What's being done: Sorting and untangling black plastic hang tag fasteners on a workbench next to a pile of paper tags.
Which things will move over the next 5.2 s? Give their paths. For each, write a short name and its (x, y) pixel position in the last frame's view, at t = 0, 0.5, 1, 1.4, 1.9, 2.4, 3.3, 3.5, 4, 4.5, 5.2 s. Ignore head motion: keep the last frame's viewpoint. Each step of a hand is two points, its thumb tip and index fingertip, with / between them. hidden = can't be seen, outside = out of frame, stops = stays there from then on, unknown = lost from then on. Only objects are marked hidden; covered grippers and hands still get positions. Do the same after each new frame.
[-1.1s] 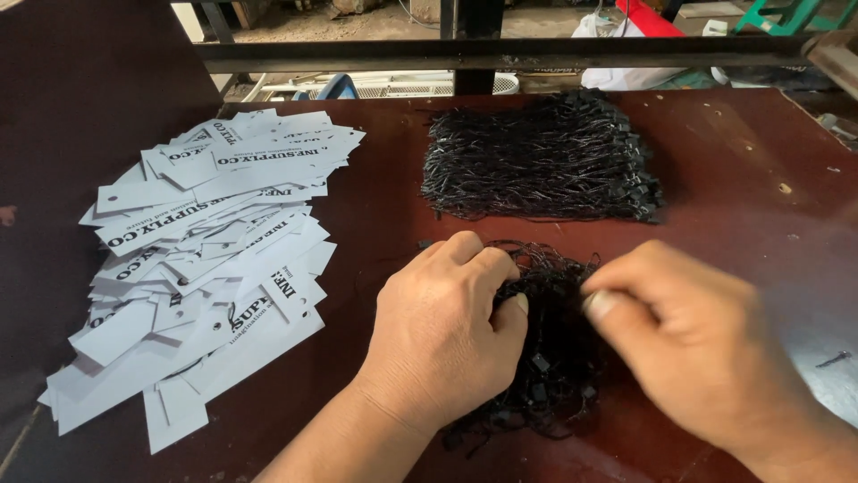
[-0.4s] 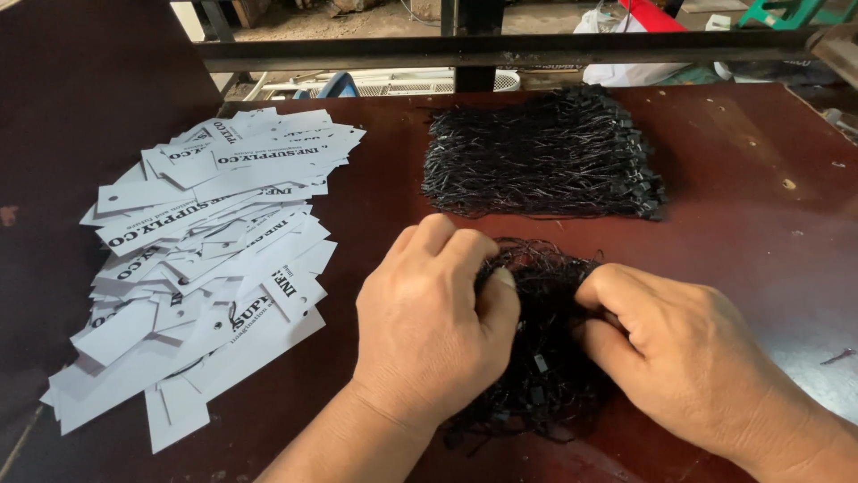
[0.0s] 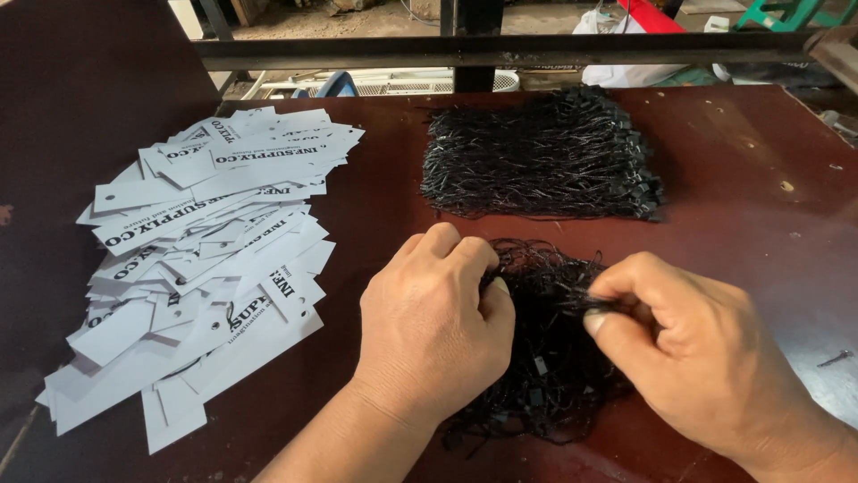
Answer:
single black hang tag fastener string: (579, 302) (592, 286) (585, 291) (586, 283) (591, 274) (598, 273) (591, 268) (579, 240) (630, 214) (652, 239) (625, 242)
left hand: (486, 286)/(477, 290) (486, 285)/(475, 296) (484, 284)/(478, 292) (484, 283)/(478, 289) (483, 281)/(479, 288) (479, 281)/(478, 291) (524, 259)/(500, 219) (586, 293)/(589, 200) (539, 247)/(541, 276) (585, 263)/(574, 297) (540, 252)/(523, 284)
right hand: (599, 322)/(603, 307) (623, 287)/(614, 277) (624, 288)/(616, 287) (613, 290)/(615, 283) (621, 283)/(611, 270) (635, 281)/(616, 270) (620, 273)/(623, 264) (607, 246)/(600, 224) (738, 170)/(750, 160) (739, 208)/(741, 207) (737, 215)/(734, 218)

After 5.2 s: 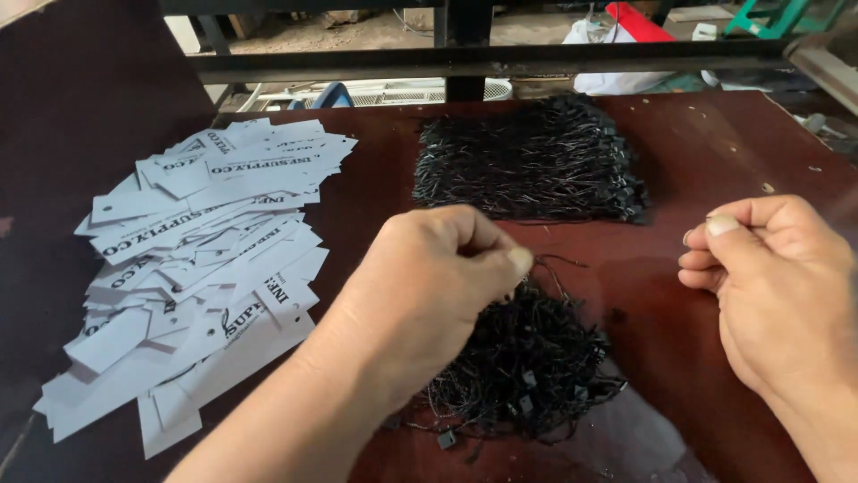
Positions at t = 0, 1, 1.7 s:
single black hang tag fastener string: (610, 246) (545, 211) (532, 216)
left hand: (527, 256)/(510, 287) (424, 204)/(418, 224) (428, 201)/(420, 219)
right hand: (719, 218)/(717, 222) (676, 196)/(665, 204) (648, 195)/(638, 198)

